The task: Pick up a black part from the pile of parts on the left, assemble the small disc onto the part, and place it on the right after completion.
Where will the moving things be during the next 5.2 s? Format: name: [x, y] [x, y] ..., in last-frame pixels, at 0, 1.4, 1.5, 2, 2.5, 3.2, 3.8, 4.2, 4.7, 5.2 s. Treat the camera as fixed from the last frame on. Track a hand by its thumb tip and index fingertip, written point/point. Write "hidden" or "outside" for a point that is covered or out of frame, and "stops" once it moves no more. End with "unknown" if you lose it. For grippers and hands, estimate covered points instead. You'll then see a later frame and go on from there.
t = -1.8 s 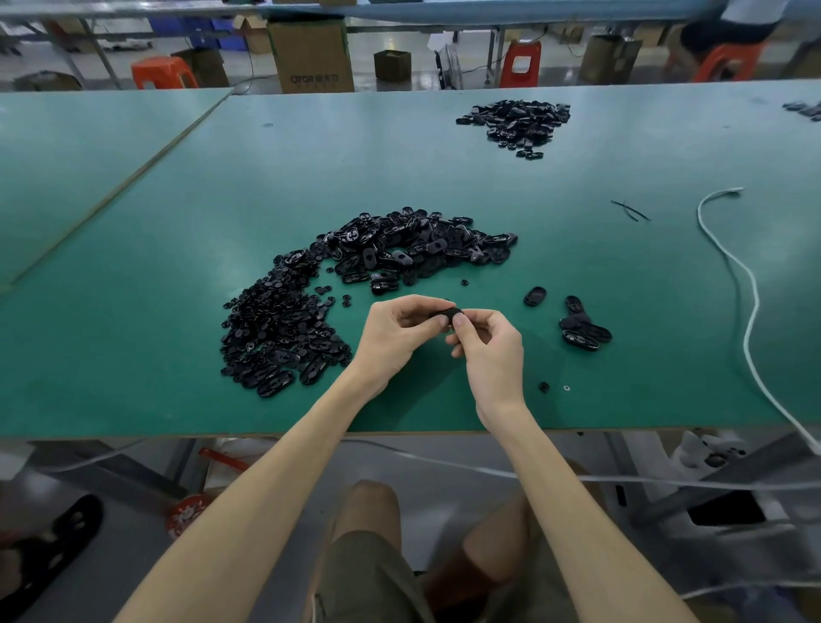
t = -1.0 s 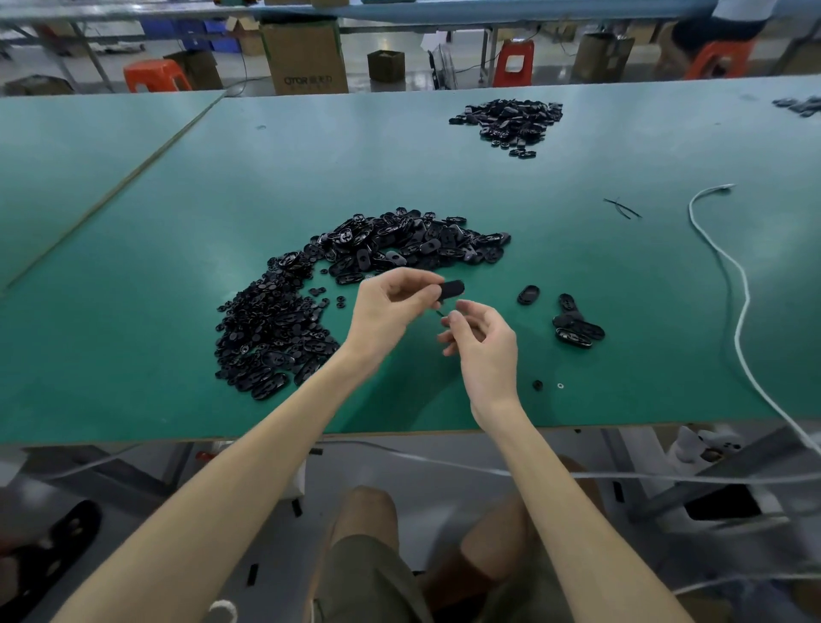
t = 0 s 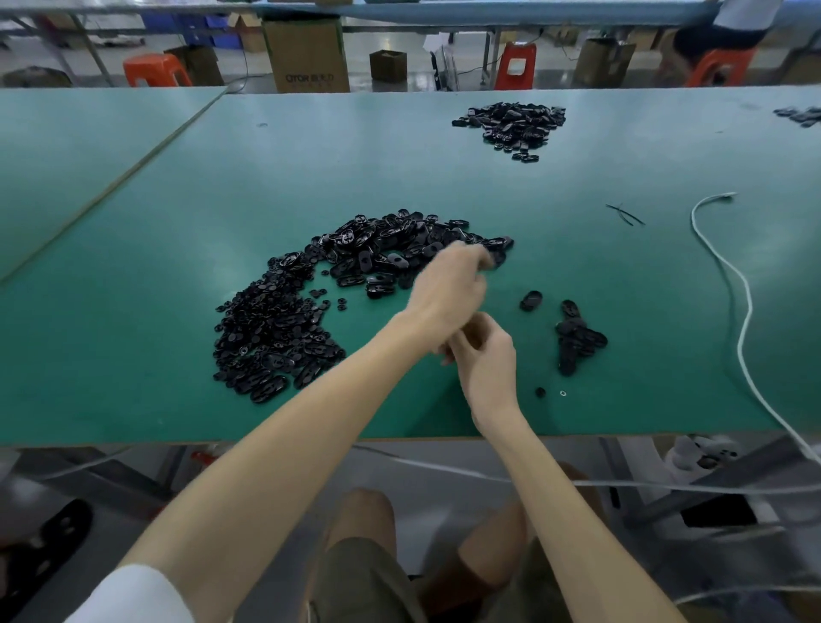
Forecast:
black oval plastic part: [380, 290] [436, 332] [436, 331] [438, 326] [443, 319] [435, 316] [435, 314] [444, 331] [443, 334] [434, 337]
left hand: [471, 275]/[488, 265] [318, 300]/[321, 300] [319, 300]/[322, 300] [401, 296]/[405, 297] [420, 316]/[422, 315] [434, 322]/[423, 316] [436, 317]/[434, 310] [438, 334]/[435, 320] [439, 336]/[439, 323] [430, 342]/[433, 328]
right hand: [455, 331]/[447, 336] [452, 330]/[447, 322] [452, 330]/[447, 322] [453, 327]/[450, 323] [455, 323]/[458, 323] [447, 328]/[451, 324] [446, 326]/[449, 324] [453, 319]/[445, 319] [450, 318]/[445, 324] [442, 325]/[441, 328]

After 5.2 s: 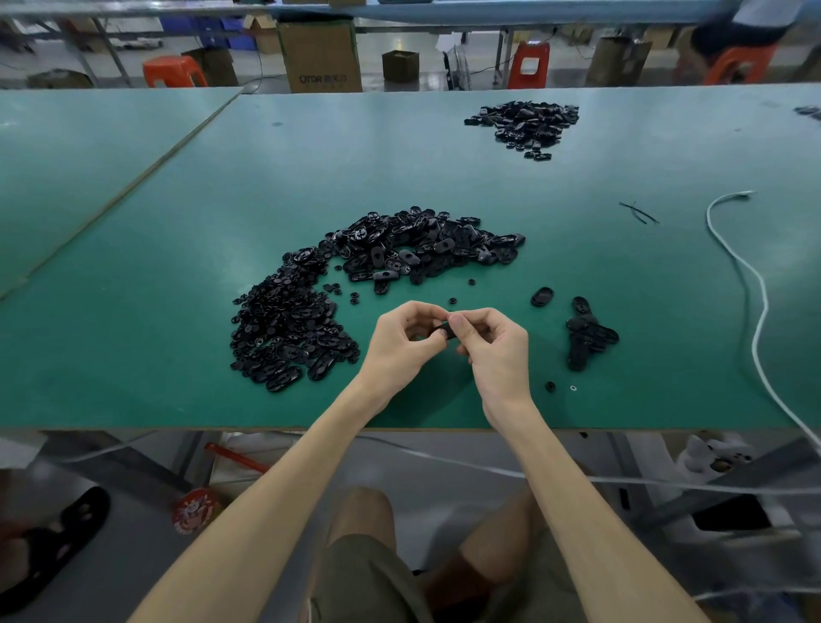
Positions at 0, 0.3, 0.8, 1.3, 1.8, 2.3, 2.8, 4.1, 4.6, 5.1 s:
black oval plastic part: [446, 329] [443, 330] [452, 326] [590, 313] [617, 357] stops
left hand: [442, 334]/[444, 320] [440, 337]/[445, 322] [445, 334]/[444, 323] [576, 315]/[578, 306] [419, 267]/[430, 248] [406, 273]/[406, 265] [441, 316]/[443, 310] [343, 289]/[348, 291] [353, 289]/[360, 284] [435, 316]/[440, 303]
right hand: [454, 318]/[453, 320] [451, 319]/[450, 322] [462, 313]/[459, 318] [487, 321]/[473, 318] [476, 321]/[471, 308] [475, 320]/[471, 309] [463, 314]/[462, 321] [461, 320]/[459, 313] [461, 318]/[460, 313] [467, 313]/[465, 312]

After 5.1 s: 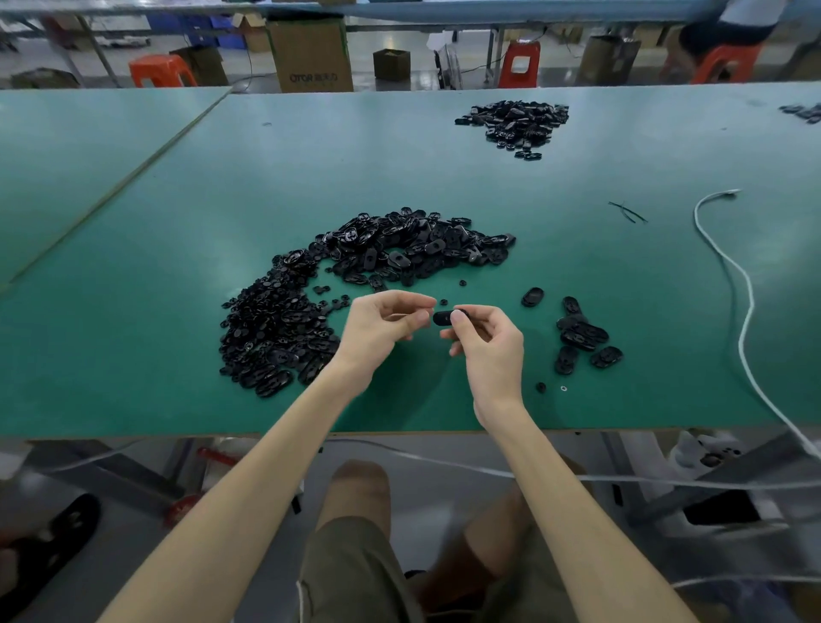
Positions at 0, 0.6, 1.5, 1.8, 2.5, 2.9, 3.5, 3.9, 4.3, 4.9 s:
black oval plastic part: [445, 317] [447, 310] [439, 307] [430, 312] [431, 311] [428, 311] [426, 311] [440, 325] [440, 329] [436, 323]
left hand: [426, 318]/[431, 305] [427, 324]/[424, 309] [427, 318]/[423, 310] [430, 322]/[420, 310] [428, 317]/[427, 313] [429, 318]/[431, 297] [424, 317]/[427, 298] [435, 330]/[441, 316] [438, 335]/[440, 321] [433, 329]/[434, 318]
right hand: [457, 315]/[456, 314] [457, 316]/[460, 317] [446, 319]/[454, 320] [438, 325]/[447, 324] [436, 330]/[445, 325] [437, 326]/[441, 322] [428, 327]/[438, 325] [449, 315]/[454, 315] [448, 315]/[453, 318] [446, 315]/[445, 317]

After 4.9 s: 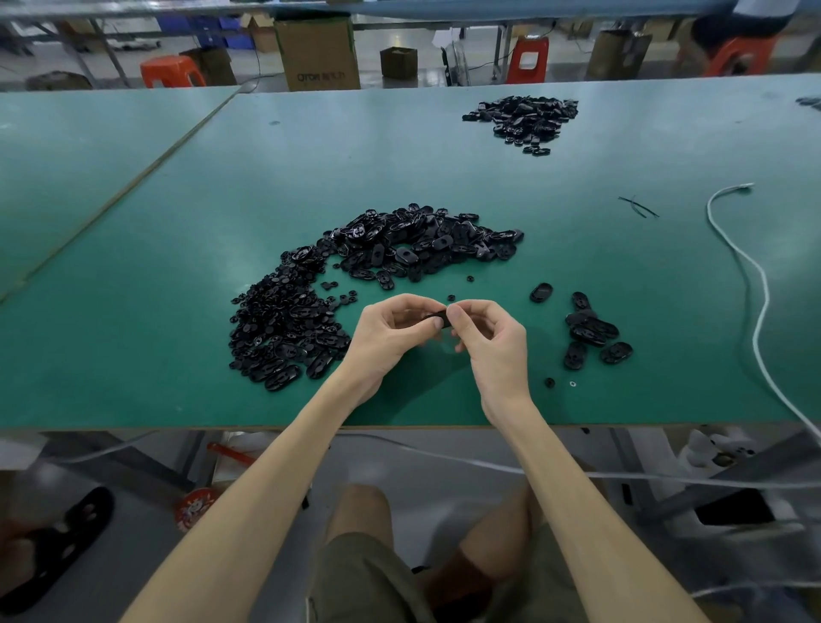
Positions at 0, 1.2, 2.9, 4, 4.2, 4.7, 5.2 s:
black oval plastic part: [443, 317] [441, 318] [581, 326] stops
black oval plastic part: hidden hidden hidden [442, 277] [465, 308] [451, 318] [448, 318]
left hand: [440, 323]/[441, 312] [437, 327]/[439, 313] [498, 262]/[515, 251] [431, 282]/[436, 277] [452, 312]/[460, 307] [325, 291]/[315, 291] [359, 281]/[355, 282]
right hand: [453, 309]/[452, 312] [449, 318]/[454, 318] [464, 318]/[465, 314] [466, 309]/[469, 298] [465, 310]/[465, 305] [463, 314]/[461, 310] [463, 315]/[459, 309]

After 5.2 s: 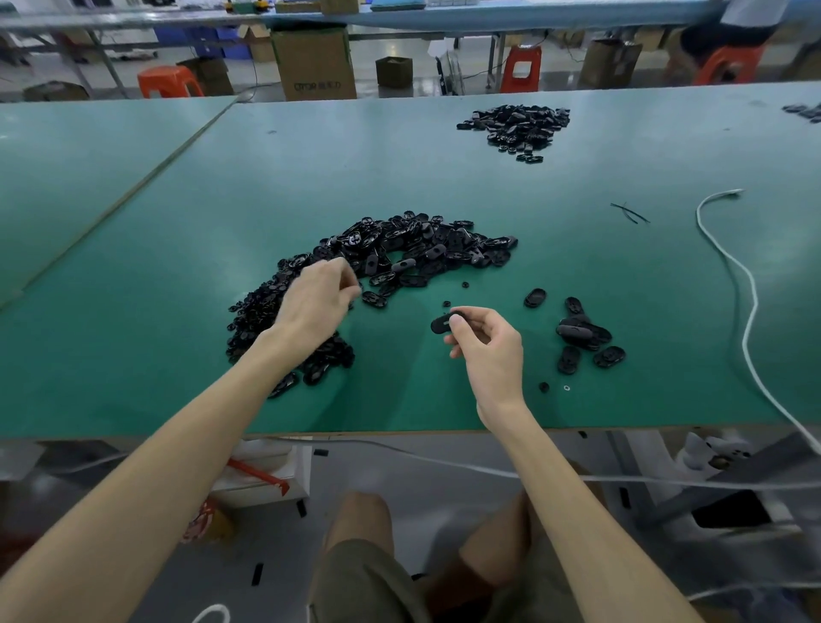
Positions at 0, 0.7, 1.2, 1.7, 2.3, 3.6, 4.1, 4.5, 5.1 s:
left hand: [356, 288]/[352, 289] [436, 319]/[431, 308] [442, 321]/[439, 314] [442, 323]/[441, 318] [443, 323]/[435, 316] [436, 317]/[442, 296] [438, 322]/[446, 300] [437, 323]/[445, 300] [433, 327]/[446, 307]
right hand: [458, 321]/[455, 315] [464, 318]/[466, 315] [462, 317]/[464, 316] [456, 318]/[456, 312] [456, 321]/[454, 313] [440, 327]/[448, 327] [436, 330]/[448, 330] [434, 331]/[447, 334] [430, 334]/[443, 339]

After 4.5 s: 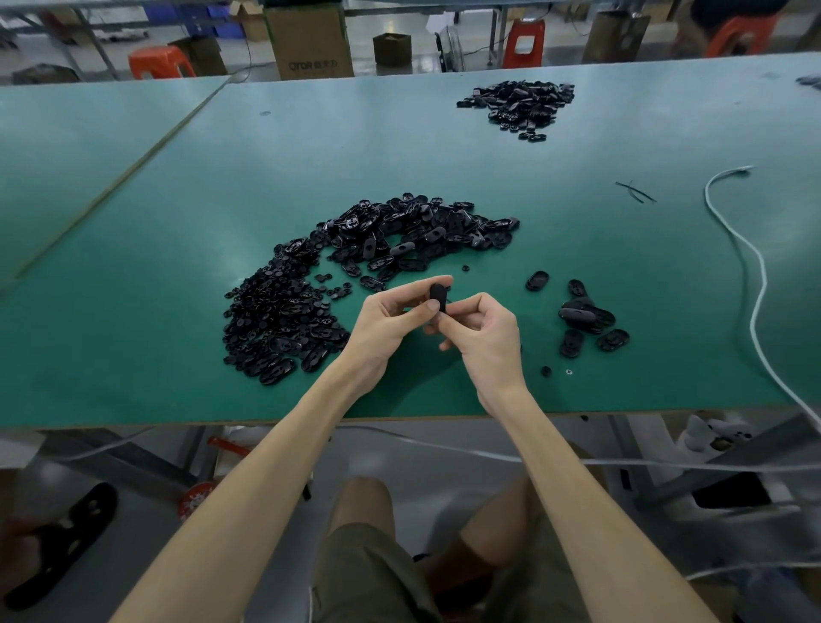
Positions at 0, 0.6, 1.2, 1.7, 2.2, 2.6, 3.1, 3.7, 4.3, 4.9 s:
left hand: [436, 308]/[444, 284] [432, 312]/[446, 291] [429, 316]/[446, 294] [428, 318]/[446, 297] [426, 320]/[445, 300] [437, 304]/[436, 285] [437, 301]/[442, 282] [437, 305]/[444, 287] stops
right hand: [433, 316]/[447, 319] [429, 319]/[443, 324] [429, 321]/[443, 326] [429, 323]/[443, 327] [429, 322]/[441, 325] [451, 307]/[451, 297] [442, 311]/[449, 310] [435, 318]/[450, 322] [429, 322]/[446, 331] [436, 319]/[449, 324]

